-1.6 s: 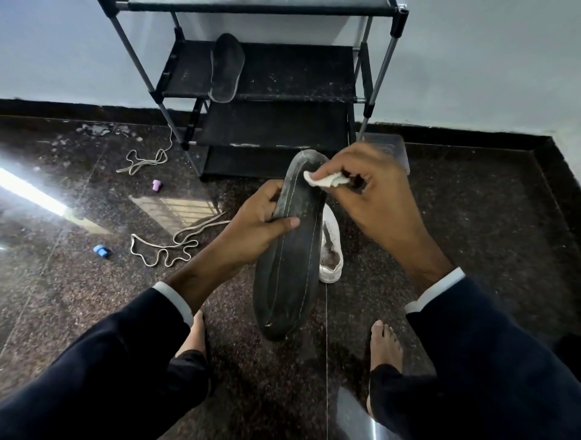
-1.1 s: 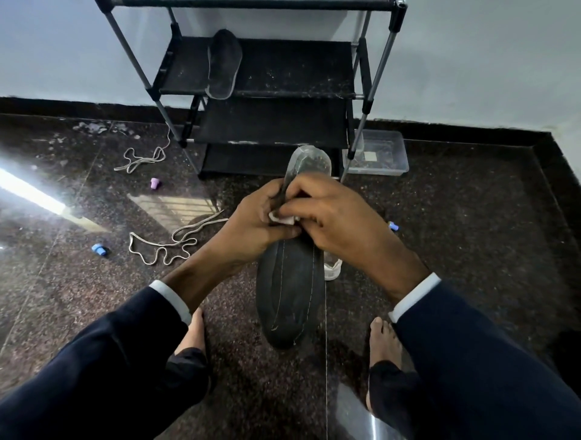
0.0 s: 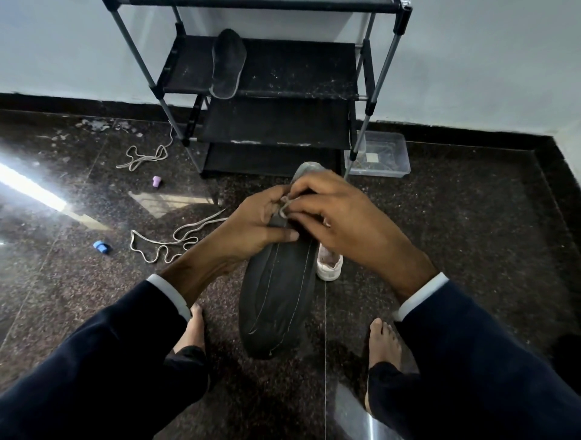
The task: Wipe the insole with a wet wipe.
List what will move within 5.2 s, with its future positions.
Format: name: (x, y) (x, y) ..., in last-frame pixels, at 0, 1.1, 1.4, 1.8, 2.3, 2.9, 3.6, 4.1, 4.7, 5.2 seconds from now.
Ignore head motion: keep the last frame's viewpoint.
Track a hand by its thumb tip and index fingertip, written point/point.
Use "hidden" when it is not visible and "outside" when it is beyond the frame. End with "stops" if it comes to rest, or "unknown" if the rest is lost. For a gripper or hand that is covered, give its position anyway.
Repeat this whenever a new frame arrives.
black insole with stitched underside: (284, 261) (292, 270) (290, 267) (299, 271) (298, 289) (291, 280) (298, 269) (293, 252) (304, 261) (299, 249)
crumpled white wet wipe: (285, 209) (308, 197) (336, 174) (313, 184) (332, 174) (327, 175) (341, 165) (327, 184) (334, 180) (344, 176)
left hand: (298, 240)/(304, 205) (306, 243)/(313, 206) (308, 250)/(315, 197) (313, 233)/(309, 190) (317, 251)/(323, 202) (312, 240)/(314, 189) (309, 233)/(307, 185) (299, 218)/(297, 184) (303, 221)/(304, 195) (304, 221)/(310, 206)
right hand: (292, 216)/(289, 213) (305, 197)/(308, 192) (332, 176)/(335, 169) (313, 184)/(311, 167) (333, 171)/(331, 164) (325, 173)/(326, 169) (341, 166)/(344, 157) (326, 185)/(328, 177) (332, 181)/(335, 172) (345, 177)/(341, 164)

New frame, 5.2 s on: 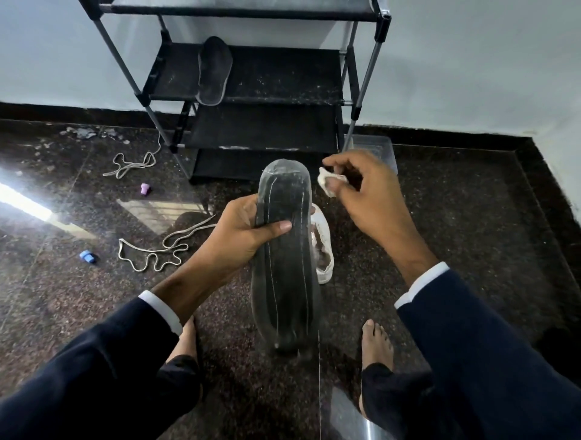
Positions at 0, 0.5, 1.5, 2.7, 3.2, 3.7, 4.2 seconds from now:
black insole with stitched underside: (285, 254) (280, 208) (202, 116) (167, 65) (167, 63) (169, 70) (169, 70)
black insole with grey edge: (213, 71) (213, 71) (213, 71) (213, 73) (218, 72) (247, 155) (269, 283)
crumpled white wet wipe: (330, 181) (315, 207) (230, 112) (234, 57) (240, 63) (305, 145) (390, 291)
left hand: (291, 226)/(296, 211) (279, 227)/(301, 218) (179, 142)/(183, 130) (163, 83)/(146, 66) (184, 108)/(189, 104) (204, 147)/(212, 149) (245, 289)/(246, 260)
right hand: (331, 182)/(326, 169) (300, 191)/(298, 198) (215, 119)/(214, 117) (219, 63)/(232, 71) (226, 73)/(235, 76) (267, 157)/(280, 160) (375, 258)/(375, 275)

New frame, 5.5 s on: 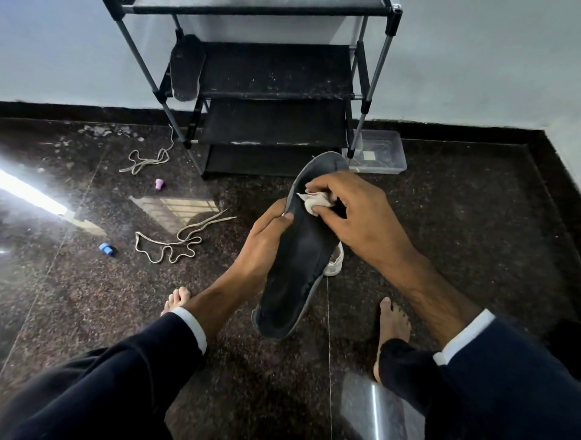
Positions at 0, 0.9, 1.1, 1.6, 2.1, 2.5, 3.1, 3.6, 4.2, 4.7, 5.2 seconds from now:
black insole with grey edge: (301, 247) (306, 257) (314, 263) (310, 277) (309, 277) (303, 276) (301, 272) (298, 271) (289, 268) stops
crumpled white wet wipe: (315, 201) (301, 220) (340, 184) (307, 205) (323, 188) (302, 208) (332, 189) (331, 192) (310, 222) (309, 220) (311, 214)
left hand: (295, 217)/(307, 204) (314, 250)/(311, 202) (321, 258)/(320, 204) (311, 248)/(311, 203) (311, 249)/(311, 201) (304, 247)/(309, 201) (303, 244)/(310, 195) (298, 242)/(306, 192) (295, 238)/(301, 190) (292, 237)/(300, 190) (296, 239)/(302, 202)
right hand: (317, 207)/(311, 190) (299, 222)/(296, 216) (340, 187)/(339, 178) (313, 205)/(310, 199) (325, 194)/(326, 187) (306, 210)/(306, 204) (335, 194)/(334, 187) (335, 194)/(333, 188) (312, 225)/(307, 218) (311, 224)/(308, 220) (314, 218)/(313, 213)

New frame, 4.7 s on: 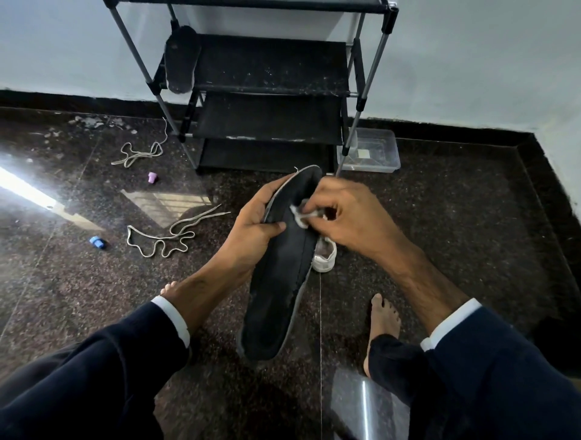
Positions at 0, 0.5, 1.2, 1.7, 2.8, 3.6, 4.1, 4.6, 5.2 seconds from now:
black insole with grey edge: (281, 260) (283, 262) (289, 257) (289, 265) (280, 269) (289, 276) (285, 276) (282, 267) (278, 269)
crumpled white wet wipe: (302, 214) (305, 209) (298, 222) (300, 220) (307, 210) (347, 176) (329, 192) (312, 217) (306, 210)
left hand: (286, 231)/(295, 184) (289, 233)/(296, 196) (290, 232)/(299, 202) (294, 233)/(303, 207) (287, 224)/(300, 205) (295, 235)/(309, 201) (290, 232)/(304, 201) (283, 225)/(294, 195) (281, 223)/(291, 194)
right hand: (305, 218)/(301, 214) (307, 212)/(307, 208) (300, 224)/(300, 219) (302, 221)/(301, 216) (308, 212)/(305, 205) (348, 176)/(352, 167) (329, 193)/(331, 189) (309, 219)/(312, 211) (306, 212)/(302, 194)

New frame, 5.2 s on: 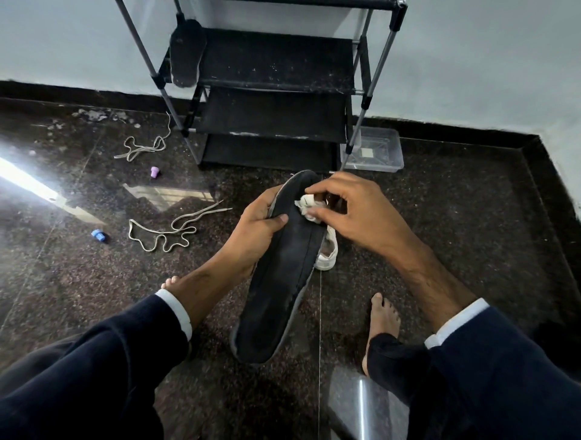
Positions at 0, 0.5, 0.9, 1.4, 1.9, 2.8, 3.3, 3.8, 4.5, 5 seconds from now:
black insole with grey edge: (280, 265) (282, 261) (285, 256) (281, 246) (272, 237) (279, 249) (281, 253) (274, 255) (273, 256) (270, 247)
crumpled white wet wipe: (310, 207) (314, 210) (304, 199) (294, 200) (278, 211) (264, 228) (264, 244) (279, 214) (308, 197) (305, 197)
left hand: (284, 220)/(294, 191) (286, 217)/(297, 193) (280, 201)/(296, 194) (271, 192)/(290, 186) (262, 184)/(278, 178) (272, 193)/(289, 190) (275, 195)/(293, 192) (271, 193)/(291, 189) (272, 194)/(287, 189) (262, 185)/(281, 181)
right hand: (310, 208)/(306, 191) (319, 201)/(313, 196) (299, 210)/(297, 194) (316, 219)/(295, 207) (299, 234)/(280, 220) (280, 241)/(270, 236) (285, 245)/(268, 249) (303, 233)/(283, 225) (319, 207)/(306, 198) (314, 211)/(301, 198)

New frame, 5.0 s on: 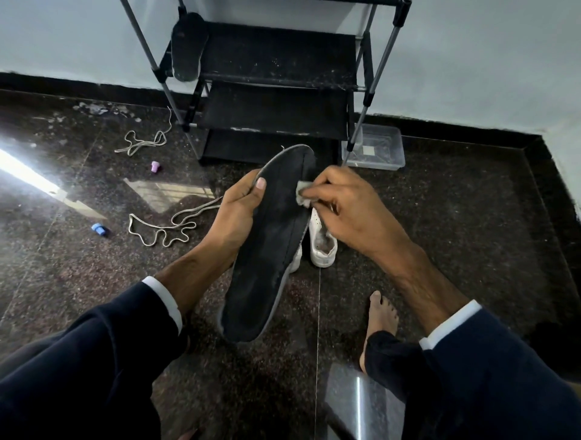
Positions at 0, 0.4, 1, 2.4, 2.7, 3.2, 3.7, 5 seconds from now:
black insole with grey edge: (269, 243) (271, 234) (291, 214) (304, 202) (293, 193) (296, 187) (295, 187) (289, 162)
crumpled white wet wipe: (305, 193) (302, 194) (306, 195) (328, 167) (287, 206) (289, 206) (286, 206) (295, 190)
left hand: (262, 181)/(281, 177) (259, 176)/(277, 176) (289, 208)/(293, 187) (305, 238)/(315, 198) (295, 234)/(306, 200) (290, 228)/(304, 196) (281, 228)/(301, 199) (272, 180)/(290, 177)
right hand: (313, 207)/(301, 194) (310, 205)/(300, 190) (307, 200)/(301, 188) (336, 177)/(327, 164) (295, 218)/(283, 207) (300, 218)/(286, 206) (296, 219)/(283, 206) (304, 203)/(297, 189)

